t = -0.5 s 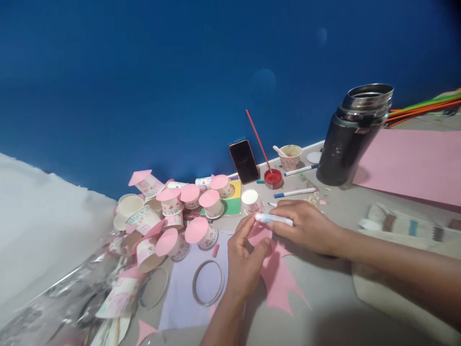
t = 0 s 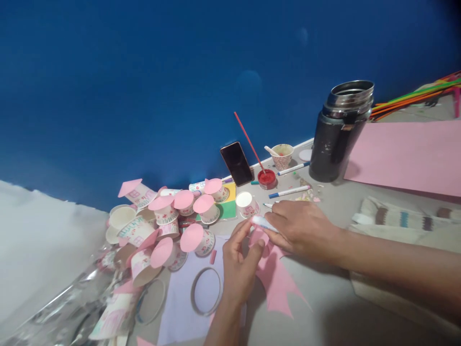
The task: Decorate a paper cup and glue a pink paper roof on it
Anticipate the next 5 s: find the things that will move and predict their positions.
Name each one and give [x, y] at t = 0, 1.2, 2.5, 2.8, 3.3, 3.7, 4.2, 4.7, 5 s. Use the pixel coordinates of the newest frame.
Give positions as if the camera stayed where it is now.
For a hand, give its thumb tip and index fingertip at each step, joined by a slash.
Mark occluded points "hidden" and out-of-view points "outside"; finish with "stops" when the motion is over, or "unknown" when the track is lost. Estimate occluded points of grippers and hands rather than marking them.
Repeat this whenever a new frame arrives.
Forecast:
pink paper cone roof: [258, 237] [256, 231] [257, 233] [262, 237] [266, 242] [264, 243] [270, 248] [265, 234] [263, 235]
white glue tube: [265, 224] [271, 217] [272, 208] [273, 210] [274, 215] [274, 213] [275, 219] [277, 208] [277, 210]
left hand: [261, 238]/[257, 219] [257, 236]/[252, 222] [249, 226]/[250, 225] [252, 229]/[252, 231] [255, 232]/[251, 221] [255, 233]/[253, 239] [260, 235]/[259, 246] [243, 224]/[255, 229] [258, 231]/[252, 232]
right hand: [264, 227]/[274, 229] [265, 221]/[276, 225] [264, 224]/[270, 224] [267, 225]/[271, 227] [267, 227]/[269, 230] [267, 228]/[266, 229] [266, 235]/[266, 235] [265, 222]/[267, 224] [265, 221]/[267, 224]

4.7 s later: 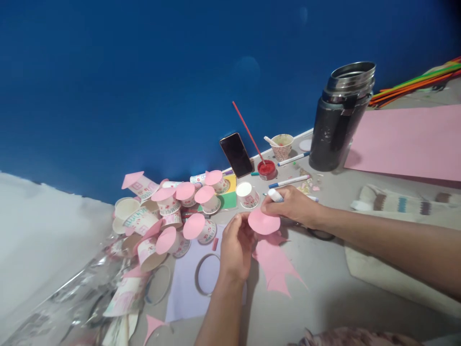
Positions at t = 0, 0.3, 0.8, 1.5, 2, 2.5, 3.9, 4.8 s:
pink paper cone roof: [264, 221] [262, 222] [251, 219] [258, 230] [260, 228] [265, 233] [258, 225] [235, 219]
white glue tube: [275, 196] [275, 198] [274, 207] [272, 207] [273, 205] [273, 210] [275, 223] [286, 161]
left hand: [241, 211]/[254, 217] [256, 218]/[251, 219] [242, 220]/[242, 219] [252, 220]/[252, 228] [255, 219]/[255, 224] [258, 221]/[258, 226] [251, 223]/[251, 212] [246, 220]/[243, 219]
right hand: [263, 209]/[266, 212] [264, 209]/[265, 212] [260, 220]/[258, 215] [263, 217]/[271, 221] [266, 216]/[273, 220] [263, 220]/[265, 223] [263, 217]/[269, 222] [278, 167]/[288, 173]

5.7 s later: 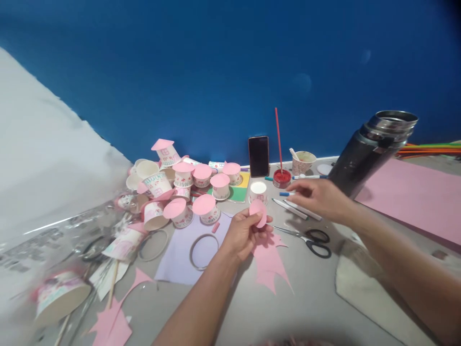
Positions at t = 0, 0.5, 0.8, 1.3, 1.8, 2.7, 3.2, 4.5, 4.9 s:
pink paper cone roof: [258, 213] [266, 221] [276, 216] [269, 185] [255, 189] [258, 184] [260, 187] [260, 188] [252, 174]
left hand: [265, 215]/[263, 215] [276, 226]/[276, 224] [277, 222]/[281, 225] [251, 217]/[247, 217] [246, 205]/[245, 201] [261, 189]/[257, 175] [265, 193]/[258, 173] [266, 195]/[263, 176] [261, 180]/[256, 167]
right hand: [288, 197]/[287, 194] [269, 240]/[258, 204] [270, 232]/[264, 198] [266, 194]/[261, 176] [261, 194]/[256, 172] [289, 213]/[289, 217] [290, 208]/[290, 214] stops

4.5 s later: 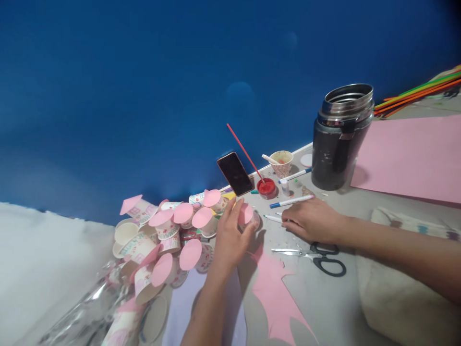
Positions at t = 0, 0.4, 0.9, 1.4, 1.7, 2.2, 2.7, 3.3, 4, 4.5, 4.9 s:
pink paper cone roof: [244, 214] [227, 207] [247, 242] [261, 269] [255, 265] [257, 253] [258, 259] [259, 256] [261, 252] stops
white glue tube: [285, 187] [285, 187] [285, 187] [286, 185] [282, 193] [270, 250] [268, 252] [267, 251] [268, 249] [270, 243] [266, 244]
left hand: [252, 221]/[244, 199] [238, 210]/[229, 196] [233, 225]/[252, 223] [264, 250]/[268, 250] [256, 248]/[257, 242] [231, 240]/[254, 236] [232, 255]/[262, 234] [232, 262]/[259, 230] unknown
right hand: [284, 223]/[290, 226] [284, 222]/[289, 226] [290, 204]/[297, 212] [287, 192]/[285, 181] [277, 197]/[280, 196] [267, 255]/[262, 242] [262, 254]/[268, 246] [263, 255]/[266, 247] [265, 251]/[268, 245] [267, 244]/[268, 241] [267, 247]/[266, 243]

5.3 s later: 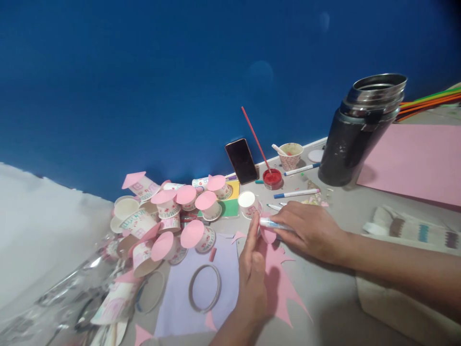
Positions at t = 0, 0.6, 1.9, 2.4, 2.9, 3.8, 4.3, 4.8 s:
pink paper cone roof: [268, 232] [268, 230] hidden [269, 230] [269, 233] [269, 238] [270, 241] [263, 235]
white glue tube: [274, 224] [273, 224] [271, 229] [275, 223] [274, 226] [277, 229] [278, 231] [282, 235]
right hand: [274, 227]/[270, 224] [274, 226]/[273, 225] [275, 232]/[274, 230] [276, 226]/[272, 223] [275, 228]/[272, 225] [273, 230]/[274, 226] [274, 233]/[272, 231] [278, 236]/[280, 234]

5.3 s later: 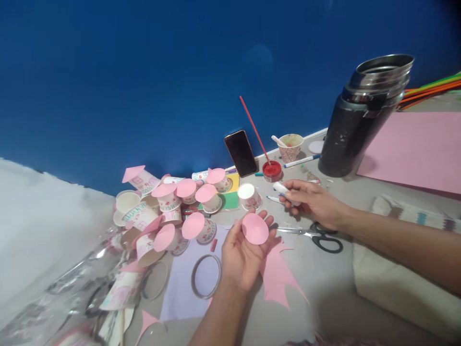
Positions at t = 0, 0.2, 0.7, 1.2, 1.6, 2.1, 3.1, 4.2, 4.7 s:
pink paper cone roof: [255, 229] [238, 223] [256, 247] [253, 251] [253, 251] [253, 251] hidden hidden hidden
white glue tube: [285, 192] [285, 188] [285, 186] [282, 186] [282, 186] [283, 185] [294, 195] [296, 194] [295, 206]
white patterned paper cup: [249, 197] [249, 197] [249, 197] [247, 197] [248, 196] [245, 193] [258, 201] [264, 204] [270, 208]
left hand: [239, 218]/[251, 209] [222, 214]/[234, 204] [258, 227]/[257, 227] [253, 201]/[235, 185] [253, 197]/[241, 187] [253, 199]/[237, 184] [257, 213]/[256, 195] [264, 214]/[263, 197] [272, 218]/[271, 200]
right hand: [280, 193]/[279, 193] [281, 190]/[282, 190] [283, 192]/[281, 189] [283, 191]/[282, 186] [283, 190]/[281, 186] [283, 188]/[283, 184] [286, 202]/[288, 197] [289, 200]/[288, 199] [291, 209]/[286, 206]

